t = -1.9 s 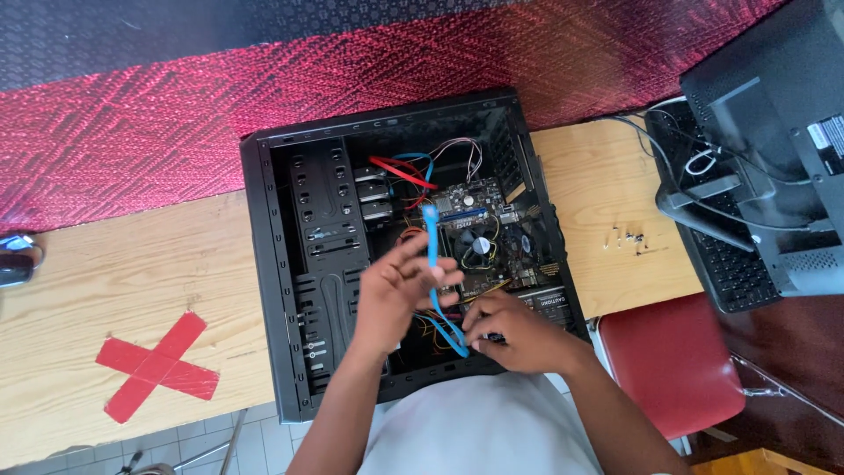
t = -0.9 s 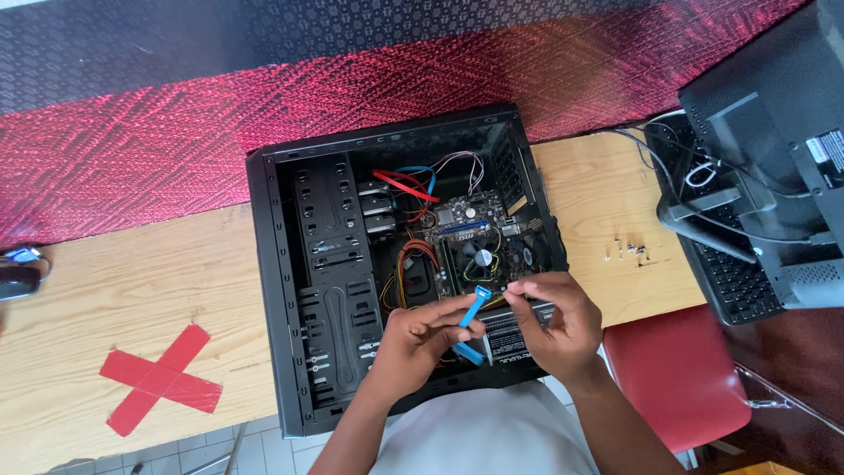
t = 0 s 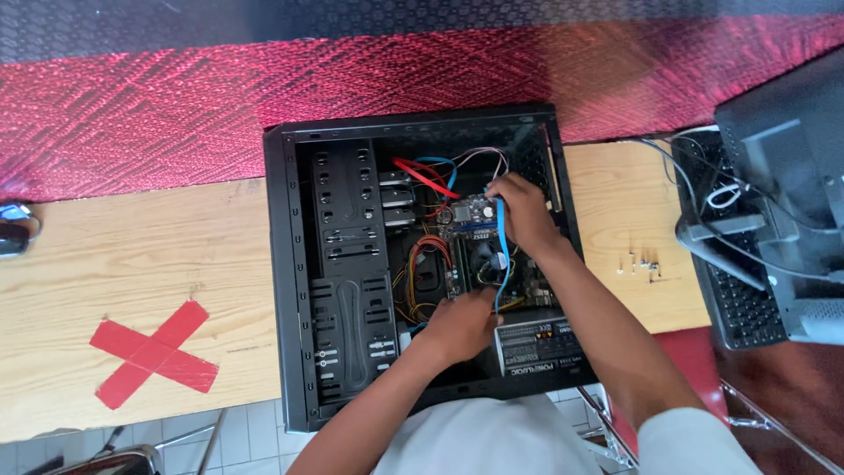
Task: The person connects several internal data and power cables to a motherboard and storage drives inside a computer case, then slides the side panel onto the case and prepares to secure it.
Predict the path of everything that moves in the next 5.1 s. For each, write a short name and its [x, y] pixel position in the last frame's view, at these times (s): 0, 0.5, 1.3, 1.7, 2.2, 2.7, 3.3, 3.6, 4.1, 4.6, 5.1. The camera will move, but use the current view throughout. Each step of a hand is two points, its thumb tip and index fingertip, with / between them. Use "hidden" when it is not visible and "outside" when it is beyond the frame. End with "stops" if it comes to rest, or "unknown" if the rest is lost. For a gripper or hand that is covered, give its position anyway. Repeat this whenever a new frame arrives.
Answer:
left hand: [498, 319]/[496, 296] [495, 284]/[488, 267] [491, 281]/[489, 266] [493, 286]/[488, 271] [499, 286]/[491, 271] [497, 285]/[492, 270] [499, 286]/[492, 273] stops
right hand: [493, 196]/[489, 197] [464, 187]/[470, 200] [468, 188]/[468, 197] [468, 204]/[471, 205] [470, 201]/[472, 200] [469, 199]/[473, 205] [470, 198]/[474, 206] [467, 188]/[473, 195] [475, 210]/[475, 205] [479, 210]/[478, 202] [474, 201]/[475, 198]

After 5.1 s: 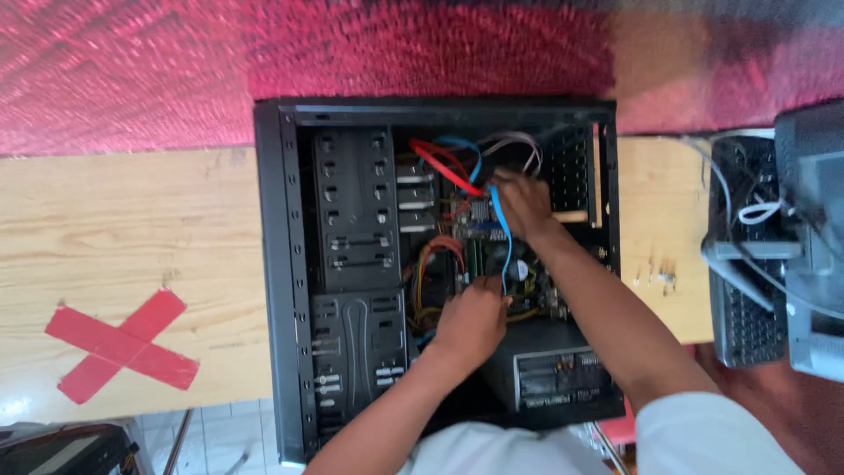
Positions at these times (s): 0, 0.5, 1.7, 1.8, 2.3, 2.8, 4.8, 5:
blue SATA data cable: [505, 273] [514, 279] [533, 327] [503, 308] [510, 294] [525, 303] [601, 434] [601, 434]
left hand: [510, 300]/[498, 283] [515, 298]/[500, 284] [517, 321]/[493, 298] [461, 338]/[447, 320] [347, 338]/[330, 318] [342, 325]/[329, 307] [367, 472]/[365, 469] [291, 423]/[203, 376]
right hand: [484, 188]/[484, 183] [498, 189]/[499, 196] [499, 220]/[498, 204] [493, 213]/[491, 203] [487, 207]/[485, 209] [500, 197]/[507, 220] outside [658, 390]/[638, 408]

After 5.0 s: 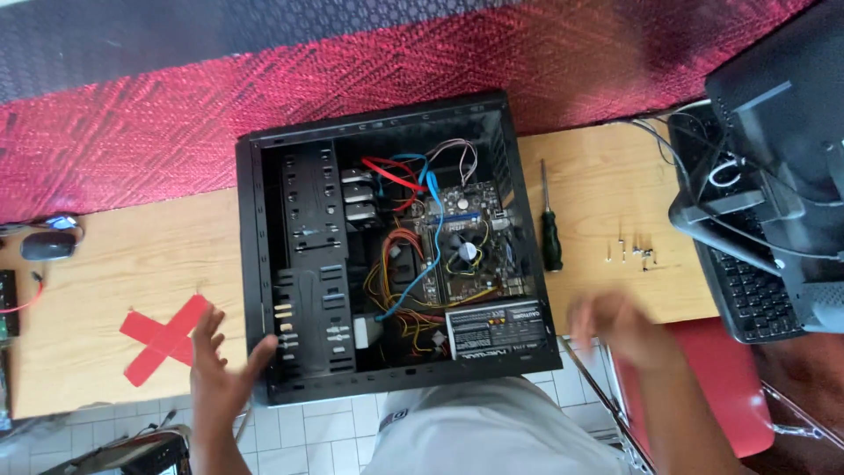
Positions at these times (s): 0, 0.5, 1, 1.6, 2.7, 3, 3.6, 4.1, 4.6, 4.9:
blue SATA data cable: [435, 264] [435, 264] [431, 262] [438, 237] [423, 254] [427, 253] [414, 241] [422, 240] [419, 247] [422, 249]
left hand: [274, 344]/[218, 313] [282, 344]/[219, 300] [432, 221]/[466, 201] [437, 227]/[450, 218] [427, 262]/[431, 238] [419, 252]/[422, 248] [429, 253]/[431, 251] [434, 249]/[434, 245] [434, 250]/[421, 251] [436, 250]/[432, 233]
right hand: [596, 313]/[588, 339] [532, 246]/[541, 221] [442, 258]/[448, 251] [446, 257]/[454, 239] [449, 267]/[443, 254] [447, 267]/[445, 252] [426, 242]/[425, 230] [443, 250]/[444, 233] [437, 246]/[440, 250] [443, 253]/[445, 253]

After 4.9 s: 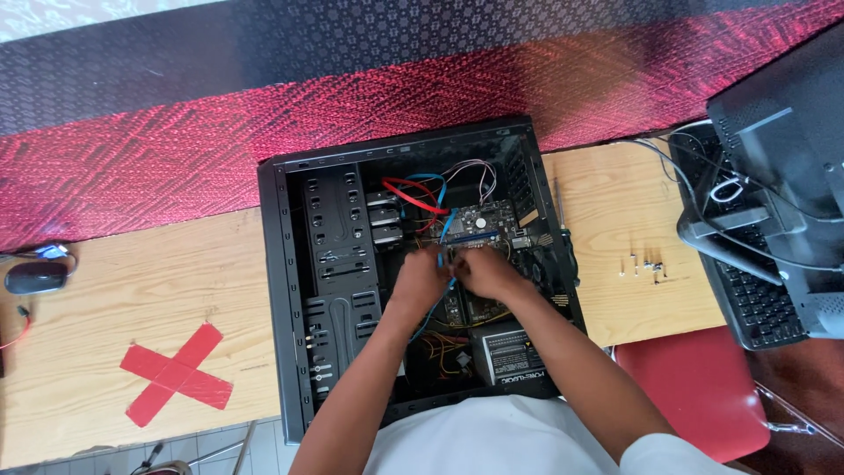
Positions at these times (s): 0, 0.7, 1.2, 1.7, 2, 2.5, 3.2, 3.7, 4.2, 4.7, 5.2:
left hand: [446, 270]/[440, 252] [435, 303]/[431, 300] [444, 282]/[442, 265] [432, 282]/[421, 277] [431, 278]/[425, 281] [440, 279]/[432, 279] [436, 274]/[430, 283] [443, 275]/[435, 279] [321, 279]/[280, 256] [311, 319]/[267, 293] [309, 316]/[267, 291]
right hand: [452, 272]/[453, 271] [438, 267]/[439, 266] [455, 273]/[449, 256] [450, 270]/[446, 263] [447, 272]/[445, 264] [456, 274]/[454, 267] [461, 286]/[452, 270] [461, 293]/[465, 286] [545, 233]/[575, 196] [538, 247]/[548, 227] [536, 246]/[544, 224]

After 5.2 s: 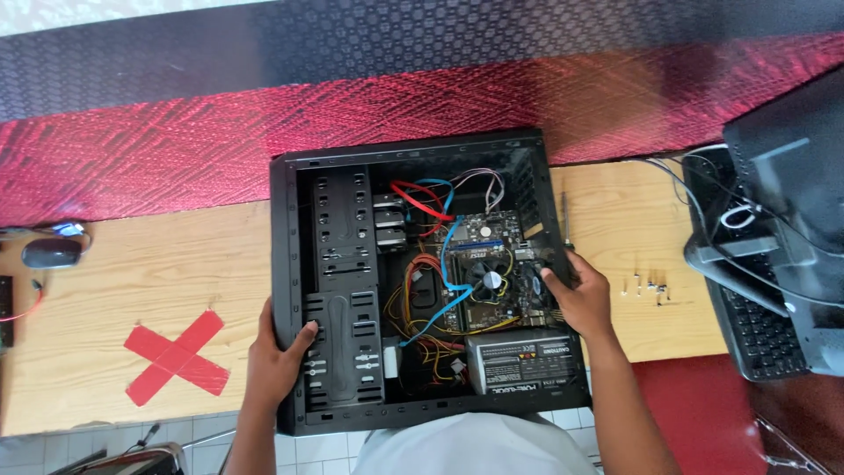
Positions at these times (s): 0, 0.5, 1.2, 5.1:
black computer case: [425, 281] [440, 274] [450, 276] [632, 236]
left hand: [312, 323]/[274, 294] [331, 318]/[285, 295] [336, 315]/[295, 297] unknown
right hand: [544, 270]/[554, 247] [550, 279]/[566, 243] [554, 288]/[584, 249] unknown

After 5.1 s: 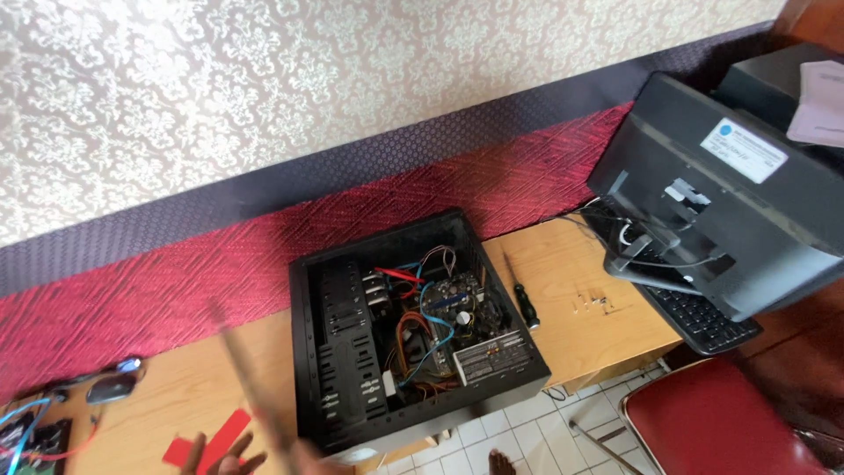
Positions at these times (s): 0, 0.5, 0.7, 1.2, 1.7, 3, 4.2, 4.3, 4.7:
black case side panel: hidden [408, 368] [433, 362] [465, 346] [484, 347] [490, 284] [451, 340] [448, 335] [447, 342]

